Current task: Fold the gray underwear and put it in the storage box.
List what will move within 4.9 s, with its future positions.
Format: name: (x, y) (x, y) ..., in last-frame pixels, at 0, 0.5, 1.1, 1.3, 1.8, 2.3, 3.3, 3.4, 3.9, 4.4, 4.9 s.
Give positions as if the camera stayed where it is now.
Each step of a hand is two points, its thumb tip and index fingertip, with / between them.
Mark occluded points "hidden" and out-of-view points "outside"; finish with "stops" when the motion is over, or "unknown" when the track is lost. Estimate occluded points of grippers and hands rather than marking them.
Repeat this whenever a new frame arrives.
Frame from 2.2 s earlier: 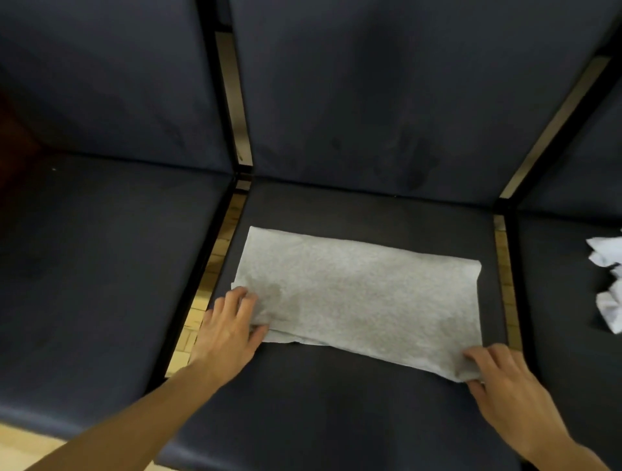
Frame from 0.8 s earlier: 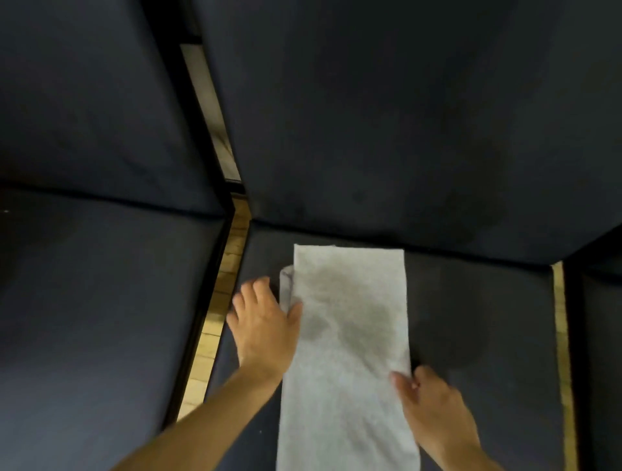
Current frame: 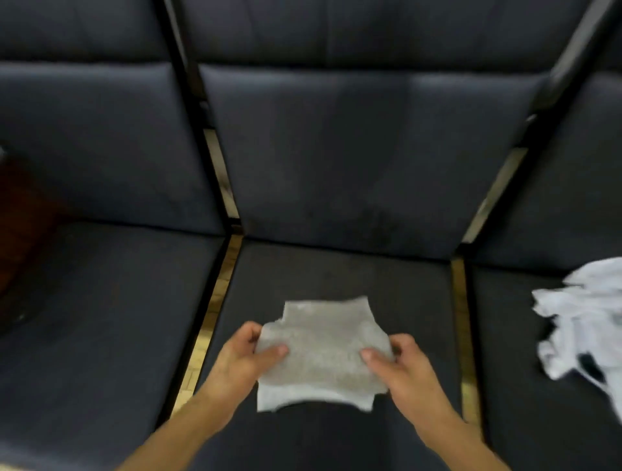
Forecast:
gray sleeveless undershirt: (324, 354) hidden hidden hidden hidden hidden outside outside outside hidden hidden

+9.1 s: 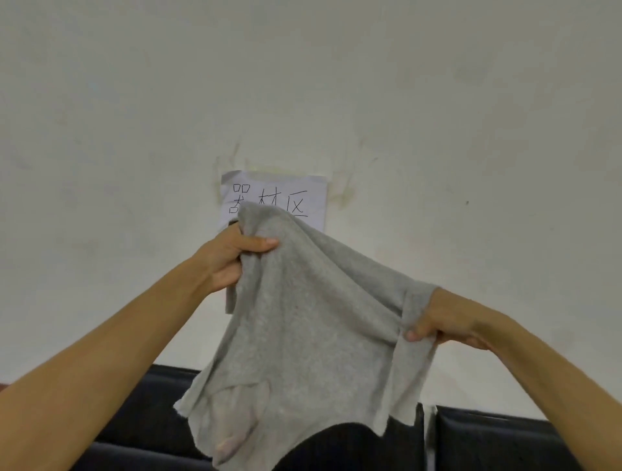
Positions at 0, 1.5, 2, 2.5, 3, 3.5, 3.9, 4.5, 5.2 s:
gray sleeveless undershirt: (306, 335) (336, 364) (474, 427) (382, 370) (355, 347) (335, 367) (338, 398) outside outside
left hand: (284, 248)/(289, 235) (233, 259)/(242, 229) (293, 307)/(301, 306) (337, 468)/(346, 441) (263, 309)/(273, 307) (251, 304)/(260, 303) (250, 335)/(255, 343) (206, 386)/(211, 387) (208, 379)/(206, 394)
right hand: (408, 345)/(396, 314) (418, 300)/(413, 306) (414, 277)/(410, 288) (414, 233)/(399, 241) (432, 240)/(414, 247) (410, 319)/(403, 316) (443, 315)/(429, 327) (435, 406)/(426, 383) outside

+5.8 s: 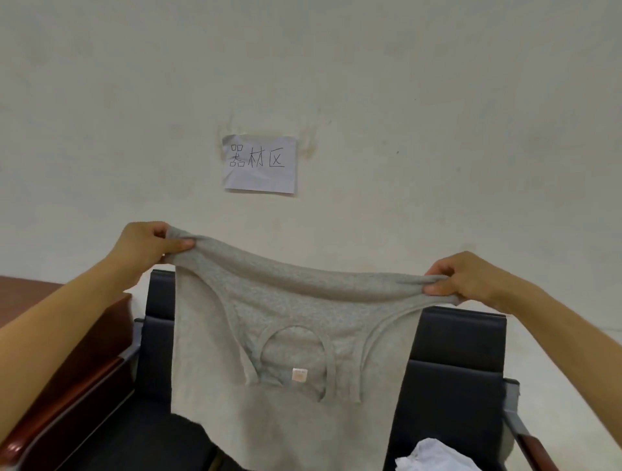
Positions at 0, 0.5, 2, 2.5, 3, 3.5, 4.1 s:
gray sleeveless undershirt: (296, 350) (298, 372) (278, 459) outside outside outside outside
left hand: (195, 244)/(186, 244) (194, 279)/(174, 278) (235, 419)/(238, 419) outside outside outside (260, 461)/(257, 459)
right hand: (422, 289)/(422, 290) (427, 306)/(430, 318) (340, 457)/(339, 453) outside outside/(284, 457) outside outside

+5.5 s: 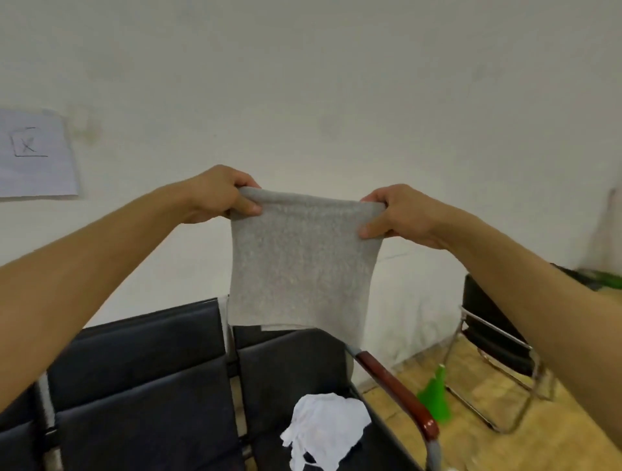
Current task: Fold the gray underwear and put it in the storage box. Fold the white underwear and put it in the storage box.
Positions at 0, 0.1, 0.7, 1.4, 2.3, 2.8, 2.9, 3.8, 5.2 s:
gray sleeveless undershirt: (303, 264) (339, 270) (575, 413) outside outside outside hidden hidden hidden
white sleeveless undershirt: (326, 427) (326, 427) (326, 427) (326, 427) (326, 427) (326, 427) (326, 427) (328, 426) (103, 301)
left hand: (254, 214)/(259, 205) (293, 226)/(302, 213) (544, 356)/(548, 350) outside outside outside (430, 458)/(434, 439) (321, 392)/(320, 400) unknown
right hand: (355, 236)/(351, 217) (400, 247)/(398, 224) outside outside outside outside outside/(477, 464) (345, 409)/(342, 412) (92, 279)/(86, 266)

